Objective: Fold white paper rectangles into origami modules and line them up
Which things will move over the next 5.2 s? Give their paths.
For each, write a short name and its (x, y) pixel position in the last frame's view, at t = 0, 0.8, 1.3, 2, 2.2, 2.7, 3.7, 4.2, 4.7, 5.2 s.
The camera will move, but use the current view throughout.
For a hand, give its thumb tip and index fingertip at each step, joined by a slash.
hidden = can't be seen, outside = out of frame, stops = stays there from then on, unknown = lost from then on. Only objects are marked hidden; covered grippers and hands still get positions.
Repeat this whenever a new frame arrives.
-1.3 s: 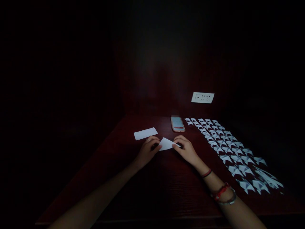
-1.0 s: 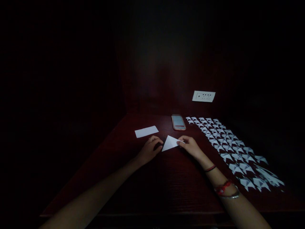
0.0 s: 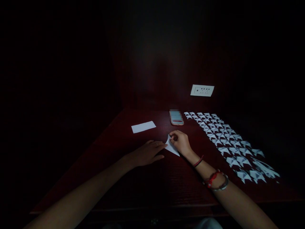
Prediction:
white folded paper: (171, 146) (170, 148) (171, 149) (171, 149) (171, 149) (171, 149) (164, 142) stops
left hand: (164, 157)/(170, 148) (161, 158)/(168, 149) (162, 154)/(168, 148) (166, 152)/(167, 149) (167, 153)/(168, 147) (168, 153)/(169, 146) (162, 139)/(163, 141) stops
right hand: (173, 139)/(169, 136) (170, 144)/(165, 146) (171, 145)/(166, 146) (172, 145)/(169, 146) (172, 145)/(169, 145) (175, 144)/(174, 146) (170, 139)/(169, 141) (168, 141)/(167, 142) (172, 142)/(172, 143) (169, 141)/(168, 141)

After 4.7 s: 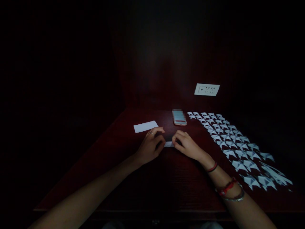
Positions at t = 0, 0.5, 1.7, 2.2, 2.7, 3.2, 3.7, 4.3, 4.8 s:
white folded paper: (169, 144) (167, 145) (172, 151) (172, 152) (172, 151) (172, 152) (171, 148) (168, 148) (168, 147)
left hand: (163, 143)/(165, 144) (163, 142)/(164, 144) (164, 154)/(171, 151) (165, 155)/(171, 152) (166, 156)/(172, 152) (166, 156)/(171, 153) (165, 147)/(168, 145) (164, 144)/(166, 145) (163, 142)/(165, 144)
right hand: (174, 143)/(174, 144) (171, 142)/(170, 142) (176, 150)/(174, 153) (177, 152)/(174, 155) (177, 147)/(172, 148) (178, 150)/(175, 152) (173, 144)/(174, 145) (169, 144)/(168, 145) (175, 143)/(174, 146)

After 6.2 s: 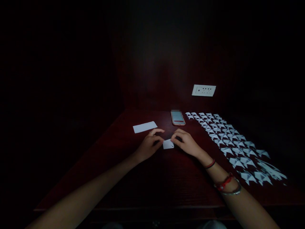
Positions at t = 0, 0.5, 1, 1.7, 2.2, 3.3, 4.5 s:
left hand: (162, 141)/(167, 144) (166, 152)/(172, 149) (164, 152)/(170, 150) (159, 152)/(171, 151) (159, 151)/(168, 150) (161, 150)/(165, 149) (164, 151)/(163, 151)
right hand: (173, 139)/(172, 142) (173, 142)/(174, 143) (174, 142)/(172, 144) (175, 143)/(170, 142) (174, 143)/(170, 142) (178, 145)/(176, 145) (179, 146)/(175, 148)

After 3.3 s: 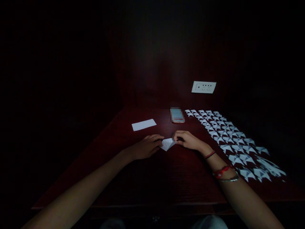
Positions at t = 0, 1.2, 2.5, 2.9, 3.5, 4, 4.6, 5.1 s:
left hand: (159, 148)/(164, 147) (163, 149)/(162, 149) (158, 142)/(165, 137) (159, 142)/(160, 142) (161, 142)/(162, 142) (161, 142)/(161, 141) (165, 152)/(168, 153) (167, 152)/(173, 150)
right hand: (177, 142)/(175, 142) (178, 144)/(174, 146) (177, 142)/(174, 144) (180, 139)/(176, 141) (180, 138)/(174, 138) (179, 137)/(173, 137) (182, 138)/(171, 130) (174, 138)/(173, 126)

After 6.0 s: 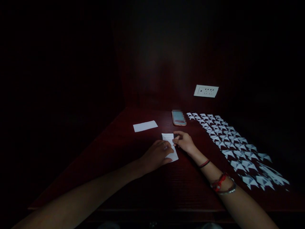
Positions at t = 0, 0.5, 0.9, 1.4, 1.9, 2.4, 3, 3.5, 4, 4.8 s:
white folded paper: (170, 147) (168, 146) (168, 147) (168, 147) (169, 148) (169, 149) (169, 150) (169, 151) stops
left hand: (171, 161)/(174, 154) (164, 148)/(163, 134) (164, 149)/(165, 145) (165, 150)/(166, 143) (165, 150)/(168, 145) (165, 149)/(167, 136) (166, 145)/(167, 140) (166, 145)/(166, 147) (165, 144)/(165, 146) (163, 144)/(164, 143)
right hand: (174, 140)/(173, 133) (175, 141)/(173, 134) (174, 141)/(171, 137) (174, 142)/(171, 139) (173, 139)/(170, 137) (172, 141)/(170, 139) (172, 141)/(169, 138) (169, 140)/(168, 136) (170, 143)/(170, 143) (172, 143)/(170, 143)

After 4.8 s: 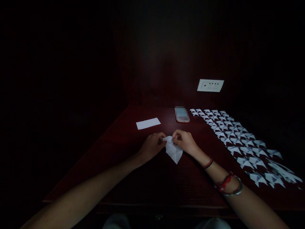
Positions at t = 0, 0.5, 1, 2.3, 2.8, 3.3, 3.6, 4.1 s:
white folded paper: (174, 150) (174, 151) (174, 152) (169, 151) (168, 147) (168, 145) stops
left hand: (166, 142)/(167, 140) (168, 144)/(169, 142) (168, 144)/(170, 143) (166, 149)/(168, 147) (167, 147)/(166, 143) (167, 141)/(168, 137) stops
right hand: (175, 140)/(173, 140) (173, 141)/(172, 140) (174, 142)/(171, 142) (172, 147)/(169, 146) (172, 141)/(170, 138) (173, 139)/(169, 132) stops

